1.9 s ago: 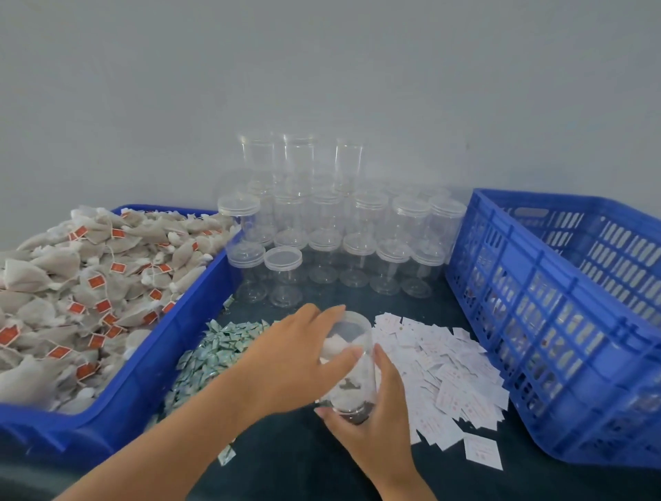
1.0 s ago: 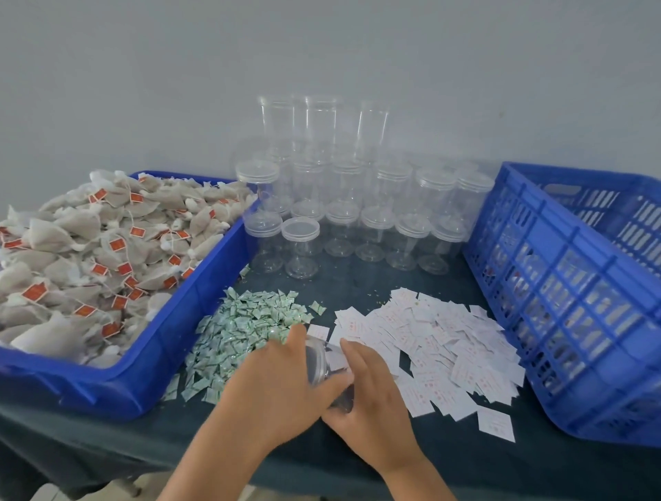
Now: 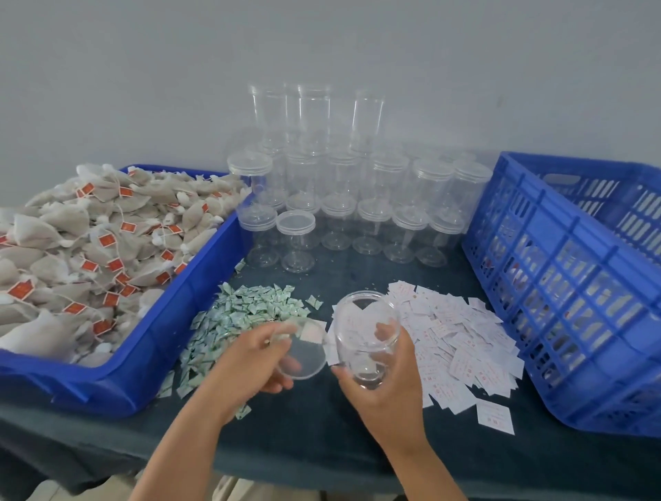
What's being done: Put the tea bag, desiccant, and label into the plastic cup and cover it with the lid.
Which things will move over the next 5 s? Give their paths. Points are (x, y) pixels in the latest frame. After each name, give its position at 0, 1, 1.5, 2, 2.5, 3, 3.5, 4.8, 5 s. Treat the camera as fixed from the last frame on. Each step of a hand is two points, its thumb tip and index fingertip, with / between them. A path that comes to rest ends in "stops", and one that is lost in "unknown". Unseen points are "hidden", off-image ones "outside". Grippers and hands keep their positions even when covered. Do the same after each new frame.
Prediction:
clear plastic cup: (367, 341) (363, 339) (366, 337) (333, 355) (345, 351) (352, 348) (345, 348) stops
clear round lid: (299, 348) (315, 379) stops
bunch of tea bags with red tags: hidden hidden (133, 228) (294, 294) (338, 346) (355, 369) (348, 368) (349, 375) (346, 376)
white tea bag: hidden hidden hidden hidden hidden hidden (180, 235) (349, 350) (346, 354)
green desiccant packet: hidden hidden hidden hidden hidden hidden hidden (277, 307) (339, 310)
left hand: (284, 338)/(298, 330) (181, 269)/(189, 247) (148, 221)/(142, 220) (299, 289)/(303, 279) (340, 273)/(334, 271) (162, 266)/(177, 257) (189, 246)/(176, 237) (281, 301)/(279, 305) (331, 312)/(328, 316)
right hand: (334, 372)/(381, 322) (336, 372)/(368, 333) (334, 368)/(369, 330) (309, 400)/(342, 339) (317, 390)/(353, 337) (323, 389)/(356, 343) (318, 392)/(350, 345) (321, 386)/(358, 333) (316, 389)/(354, 333)

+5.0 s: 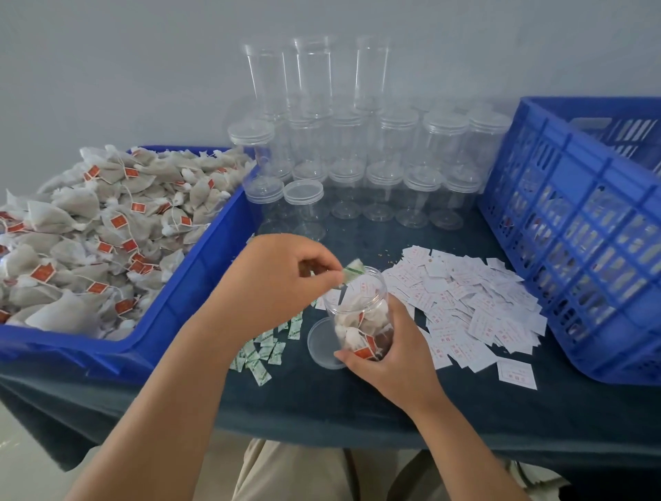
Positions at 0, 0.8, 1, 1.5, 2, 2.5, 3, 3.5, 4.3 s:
clear plastic cup: (360, 314) (443, 288) (438, 291) (428, 290) (399, 296) (373, 310) (391, 298) (371, 314) (368, 342)
clear round lid: (330, 343) (330, 343) (330, 343) (330, 343) (330, 343) (330, 343) (336, 343) (306, 272) (362, 311)
bunch of tea bags with red tags: (364, 338) (436, 310) (431, 310) (420, 310) (396, 319) (375, 334) (389, 326) (372, 343) (369, 360)
white tea bag: (362, 316) (447, 296) (443, 297) (431, 296) (405, 302) hidden hidden hidden hidden
green desiccant packet: (352, 271) (437, 289) (429, 290) (419, 290) (392, 298) hidden hidden hidden hidden
white paper label: hidden (357, 306) (361, 308) (354, 295) (323, 261) (372, 285) (386, 305) (366, 320) hidden
left hand: (344, 274)/(342, 278) (365, 313)/(351, 295) (361, 309)/(355, 307) (349, 297)/(342, 307) (321, 261)/(325, 263) (374, 292)/(372, 277) (347, 348)/(322, 327) (313, 281)/(321, 265) (400, 318)/(385, 293)
right hand: (334, 351)/(369, 296) (403, 299)/(450, 288) (399, 301)/(445, 289) (390, 302)/(434, 286) (364, 319)/(409, 285) (342, 342)/(386, 285) (357, 330)/(405, 283) (350, 345)/(383, 297) (336, 365)/(356, 304)

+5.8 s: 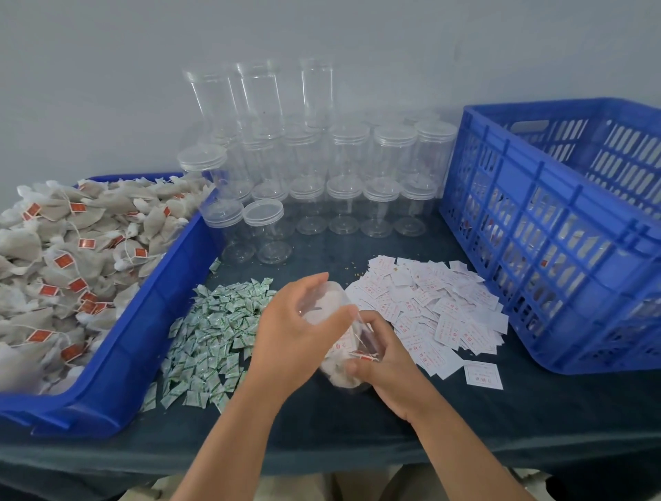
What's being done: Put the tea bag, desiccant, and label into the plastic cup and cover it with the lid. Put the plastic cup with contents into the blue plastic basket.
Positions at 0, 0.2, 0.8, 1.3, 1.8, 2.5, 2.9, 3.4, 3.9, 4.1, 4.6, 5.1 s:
clear plastic cup: (343, 346) (341, 350) (361, 328) (544, 163) (645, 156) (617, 221) hidden hidden hidden hidden hidden hidden
clear round lid: (323, 307) (323, 310) (374, 290) (600, 114) (649, 115) hidden hidden hidden hidden hidden hidden hidden
bunch of tea bags with red tags: (347, 364) (344, 370) (352, 337) (516, 181) (639, 171) hidden hidden hidden hidden hidden hidden hidden
clear plastic cup: (268, 236) (268, 236) (268, 236) (268, 236) (268, 236) (268, 236) (268, 236) (268, 236) (268, 236) (276, 230) (314, 263) (344, 354)
clear round lid: (263, 212) (263, 212) (263, 212) (263, 212) (263, 212) (263, 212) (263, 212) (263, 212) (263, 212) (269, 210) (306, 235) (330, 345)
left hand: (352, 312)/(333, 273) (349, 319)/(337, 279) (365, 338)/(358, 304) (562, 210)/(518, 130) (625, 187)/(590, 210) (619, 194)/(603, 217) (626, 189)/(605, 218) (368, 319)/(361, 337) (272, 227)/(257, 209) (289, 229)/(260, 205) (319, 253)/(296, 201) (354, 362)/(340, 304)
right hand: (333, 361)/(342, 326) (330, 357)/(330, 323) (362, 322)/(374, 288) (551, 166)/(583, 84) (613, 152)/(659, 105) (597, 218)/(611, 203) (565, 79)/(566, 81) (379, 290)/(373, 308) (348, 344)/(355, 363) (353, 336)/(359, 357) (333, 342)/(357, 308) (317, 377)/(337, 323)

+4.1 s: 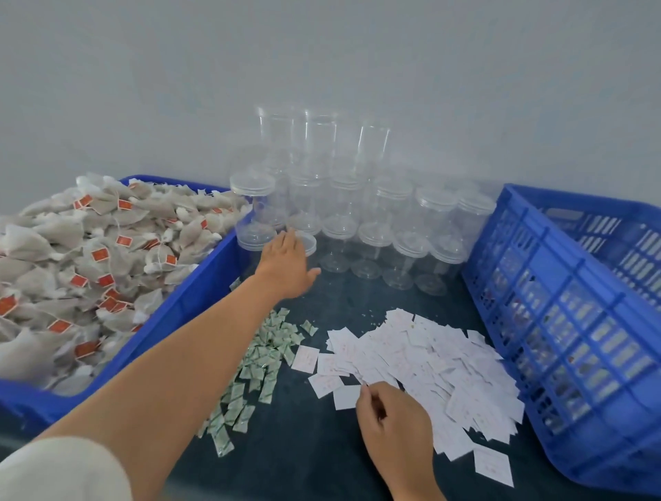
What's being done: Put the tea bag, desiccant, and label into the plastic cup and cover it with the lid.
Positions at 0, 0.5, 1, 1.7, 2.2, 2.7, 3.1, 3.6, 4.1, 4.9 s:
clear plastic cup: (303, 262) (339, 308) (355, 411) (363, 377) (398, 368) (366, 396) (357, 398) (350, 396) (357, 391) (338, 389)
clear round lid: (301, 243) (337, 279) (347, 402) (313, 362) (330, 360) hidden hidden hidden hidden hidden
bunch of tea bags with red tags: hidden hidden hidden hidden hidden hidden hidden (158, 241) (152, 210) (307, 230)
left hand: (317, 266)/(294, 237) (351, 302)/(336, 245) (374, 430)/(367, 363) (339, 355)/(318, 363) (339, 361)/(330, 343) (256, 288)/(248, 296) (171, 284)/(187, 258) (158, 245)/(160, 238) (148, 229)/(156, 216) (301, 244)/(328, 231)
right hand: (364, 392)/(368, 417) (347, 397)/(375, 364) (324, 431)/(353, 376) (345, 395)/(395, 359) (362, 390)/(411, 360) (326, 439)/(368, 372) (320, 447)/(355, 374) (313, 451)/(347, 375) (315, 444)/(358, 372) (314, 438)/(347, 380)

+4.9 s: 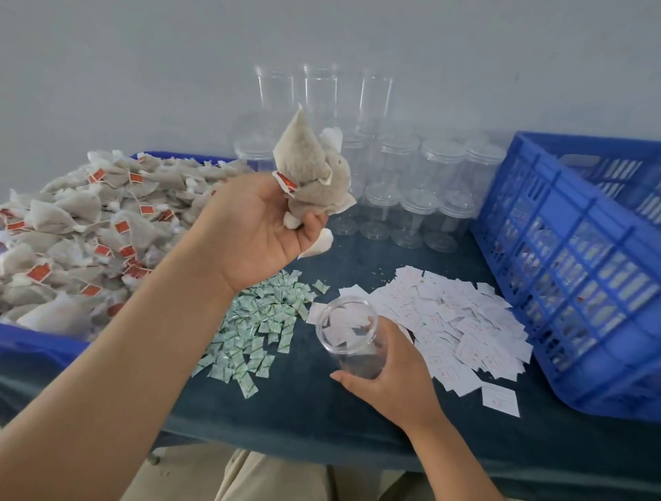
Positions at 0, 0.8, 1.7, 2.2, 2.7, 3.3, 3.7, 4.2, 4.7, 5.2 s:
clear plastic cup: (352, 338) (371, 332) (374, 330) (376, 336) (374, 338) (370, 333) (376, 327) (369, 338) (412, 314) (404, 314)
bunch of tea bags with red tags: (312, 176) (352, 271) (369, 295) (378, 334) (377, 344) (370, 337) (375, 331) (370, 344) (413, 318) (404, 320)
green desiccant packet: hidden hidden hidden hidden hidden hidden (285, 319) (352, 325) (393, 315) (385, 319)
left hand: (306, 189)/(333, 176) (339, 276)/(365, 267) (366, 273)/(362, 257) (372, 304)/(366, 292) (366, 323)/(343, 331) (307, 320)/(295, 312) (290, 311)/(289, 316) (365, 316)/(367, 308) (340, 325)/(338, 317) (340, 338)/(335, 316)
right hand: (331, 376)/(360, 327) (346, 362)/(376, 315) (350, 355)/(380, 313) (348, 365)/(381, 319) (345, 369)/(372, 326) (346, 367)/(375, 326) (354, 360)/(379, 325) (343, 373)/(373, 326) (382, 329)/(411, 316) (377, 330)/(408, 313)

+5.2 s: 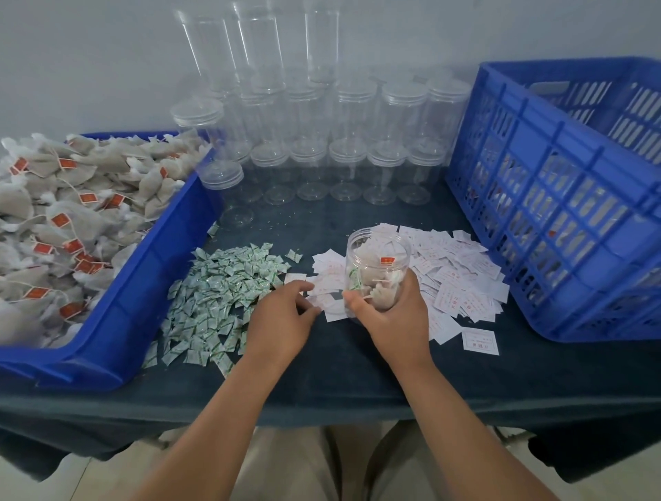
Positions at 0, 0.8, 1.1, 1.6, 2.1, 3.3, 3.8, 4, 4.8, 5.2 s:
clear plastic cup: (375, 272) (353, 281) (346, 294) (388, 271) (379, 273) (351, 317) (357, 319) (353, 306) (351, 328) (354, 312)
clear round lid: hidden hidden hidden (331, 288) (320, 276) (343, 289) (351, 287) (341, 283) (341, 283) (350, 277)
bunch of tea bags with red tags: (376, 278) (354, 286) (349, 303) (390, 273) (380, 276) (353, 321) (361, 322) (358, 314) (355, 341) (361, 324)
green desiccant packet: (356, 279) (339, 298) hidden hidden hidden hidden hidden hidden hidden hidden
white paper label: (319, 301) (293, 242) (339, 307) (387, 277) (376, 283) (346, 324) (354, 329) (346, 324) (353, 334) (352, 329)
left hand: (316, 305)/(309, 283) (283, 248)/(285, 243) (342, 283)/(348, 281) (317, 268)/(320, 271) (324, 270)/(316, 277) (375, 283)/(378, 283) (380, 287)/(374, 273) (367, 286)/(365, 255) (351, 311)/(360, 241) (375, 299)/(346, 238)
right hand: (348, 292)/(380, 270) (329, 310)/(360, 274) (319, 329)/(345, 283) (359, 288)/(385, 267) (352, 292)/(378, 266) (329, 331)/(340, 284) (328, 338)/(344, 296) (324, 330)/(340, 291) (344, 337)/(341, 299) (333, 330)/(350, 281)

